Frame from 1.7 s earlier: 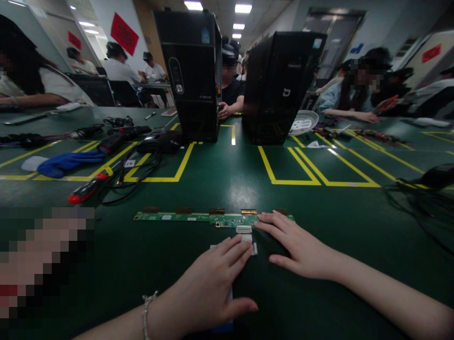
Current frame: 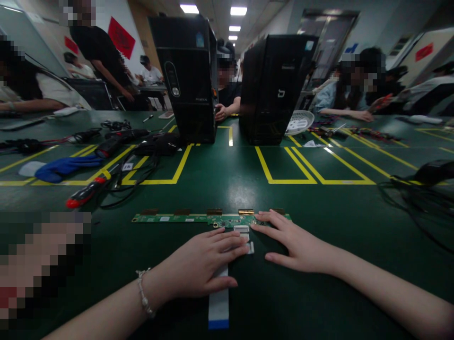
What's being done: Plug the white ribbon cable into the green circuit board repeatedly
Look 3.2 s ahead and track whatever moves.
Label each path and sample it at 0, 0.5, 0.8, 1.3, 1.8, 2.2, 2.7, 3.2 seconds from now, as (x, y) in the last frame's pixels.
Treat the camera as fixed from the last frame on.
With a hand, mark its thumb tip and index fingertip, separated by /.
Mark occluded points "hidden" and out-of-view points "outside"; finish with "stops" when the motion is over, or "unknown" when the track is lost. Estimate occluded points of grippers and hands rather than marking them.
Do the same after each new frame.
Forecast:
long green circuit board: (212, 219) (211, 220) (211, 220) (212, 220) (222, 222) (212, 222) (212, 225) (228, 221)
left hand: (240, 290)/(254, 250) (246, 302)/(255, 249) (251, 309)/(255, 247) unknown
right hand: (267, 259)/(251, 227) (267, 259)/(251, 228) (267, 258)/(251, 227) (266, 258)/(251, 227) (267, 254)/(251, 227) (267, 252)/(252, 226) (260, 264)/(241, 240) (268, 269)/(249, 240)

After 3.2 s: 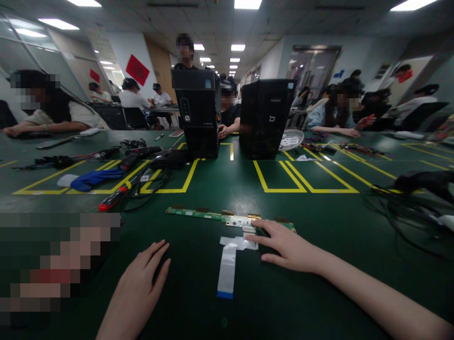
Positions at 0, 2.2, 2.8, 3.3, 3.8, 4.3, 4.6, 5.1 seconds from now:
long green circuit board: (230, 219) (362, 207) (366, 210) (373, 213) (379, 217) stops
white ribbon cable: (229, 259) (336, 206) (339, 209) (349, 215) (349, 219) (291, 222) (234, 282) (210, 264)
right hand: (262, 259)/(247, 237) (352, 226)/(356, 220) (359, 227)/(360, 225) (371, 232)/(373, 233) (366, 235)/(374, 237) (319, 251)/(309, 229) (258, 272)/(237, 257) (239, 255)/(223, 237)

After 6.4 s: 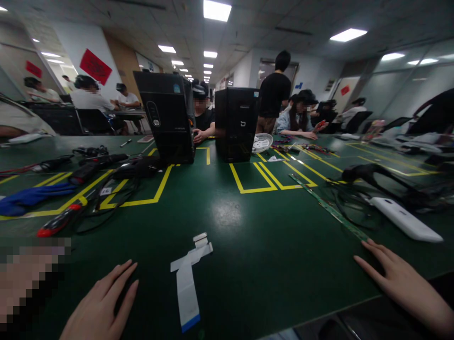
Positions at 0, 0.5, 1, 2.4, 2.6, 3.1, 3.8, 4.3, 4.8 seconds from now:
long green circuit board: (326, 205) (312, 212) (297, 206) (198, 228) (197, 228) (187, 232) (187, 225) (188, 223) (193, 219)
white ribbon cable: (186, 275) (186, 275) (186, 275) (191, 266) (197, 270) (213, 285) (221, 262) (217, 258) (216, 254)
left hand: (134, 288)/(132, 266) (134, 287)/(132, 265) (135, 286)/(133, 266) (203, 288)/(205, 256) (211, 297)/(212, 264) (217, 307)/(231, 275) (225, 279)/(230, 252) (234, 294)/(231, 253) (233, 288)/(228, 247)
right hand: (367, 265)/(355, 252) (373, 260)/(367, 245) (336, 246)/(332, 231) (248, 238)/(237, 223) (245, 243)/(234, 226) (237, 240)/(227, 229) (238, 236)/(227, 227) (237, 240)/(227, 228) (238, 242)/(227, 229)

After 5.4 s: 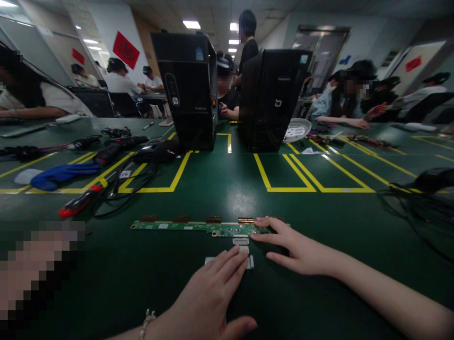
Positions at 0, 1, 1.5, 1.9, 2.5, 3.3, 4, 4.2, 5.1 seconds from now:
long green circuit board: (211, 228) (209, 230) (209, 229) (209, 229) (209, 229) (205, 228) (208, 233) (212, 236) (220, 239)
white ribbon cable: (236, 264) (236, 265) (236, 264) (236, 264) (225, 285) (218, 282) (218, 282) (218, 282) (222, 284)
left hand: (261, 328)/(251, 262) (256, 318)/(250, 259) (256, 317)/(251, 258) (253, 312)/(250, 256) (243, 303)/(252, 257) (223, 245)/(230, 247) (158, 305)/(167, 272) (160, 303)/(168, 269) (160, 302)/(166, 270)
right hand: (269, 257)/(251, 238) (270, 256)/(251, 237) (269, 256)/(251, 238) (269, 256)/(251, 238) (270, 255)/(251, 238) (270, 247)/(252, 233) (272, 243)/(253, 239) (264, 255)/(243, 250) (262, 292)/(241, 258)

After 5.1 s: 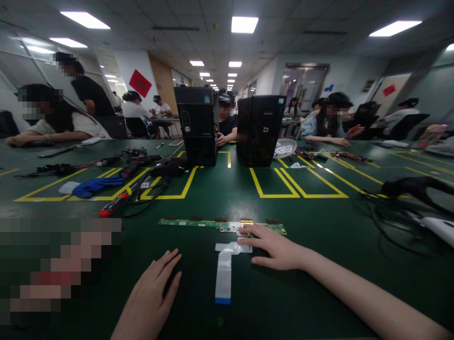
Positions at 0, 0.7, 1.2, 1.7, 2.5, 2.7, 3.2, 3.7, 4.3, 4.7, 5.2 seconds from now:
long green circuit board: (223, 226) (299, 228) (344, 227) (357, 218) (352, 214) stops
white ribbon cable: (225, 262) (288, 251) (320, 230) (328, 214) (326, 210) (326, 210) (326, 210) (326, 216) (319, 220) (297, 227) (250, 251)
right hand: (253, 264)/(238, 242) (319, 268)/(304, 246) (349, 252)/(340, 239) (341, 232)/(345, 226) (343, 228)/(344, 221) (344, 230)/(346, 222) (344, 229)/(345, 225) (345, 227)/(349, 226) (336, 236)/(329, 224) (311, 241)/(299, 227) (268, 281)/(249, 253)

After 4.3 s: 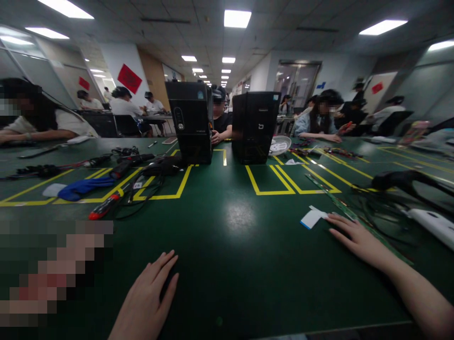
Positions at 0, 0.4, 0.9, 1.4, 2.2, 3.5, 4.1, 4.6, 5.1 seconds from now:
long green circuit board: (345, 209) (345, 209) (345, 209) (345, 209) (343, 205) hidden (246, 216) (236, 218) (235, 218)
white ribbon cable: (314, 215) (293, 223) (248, 248) (212, 269) (213, 271) (213, 271) (213, 271) (213, 271) (216, 269)
left hand: (176, 276)/(178, 255) (176, 276)/(178, 256) (175, 276)/(177, 256) (175, 275)/(178, 256) (176, 277)/(177, 257) (176, 276)/(178, 257) (176, 275)/(178, 256) (175, 275)/(177, 256) (224, 277)/(231, 255)
right hand: (330, 231)/(323, 219) (307, 236)/(295, 223) (266, 278)/(247, 251) (229, 305)/(212, 274) (339, 216)/(355, 213) unknown

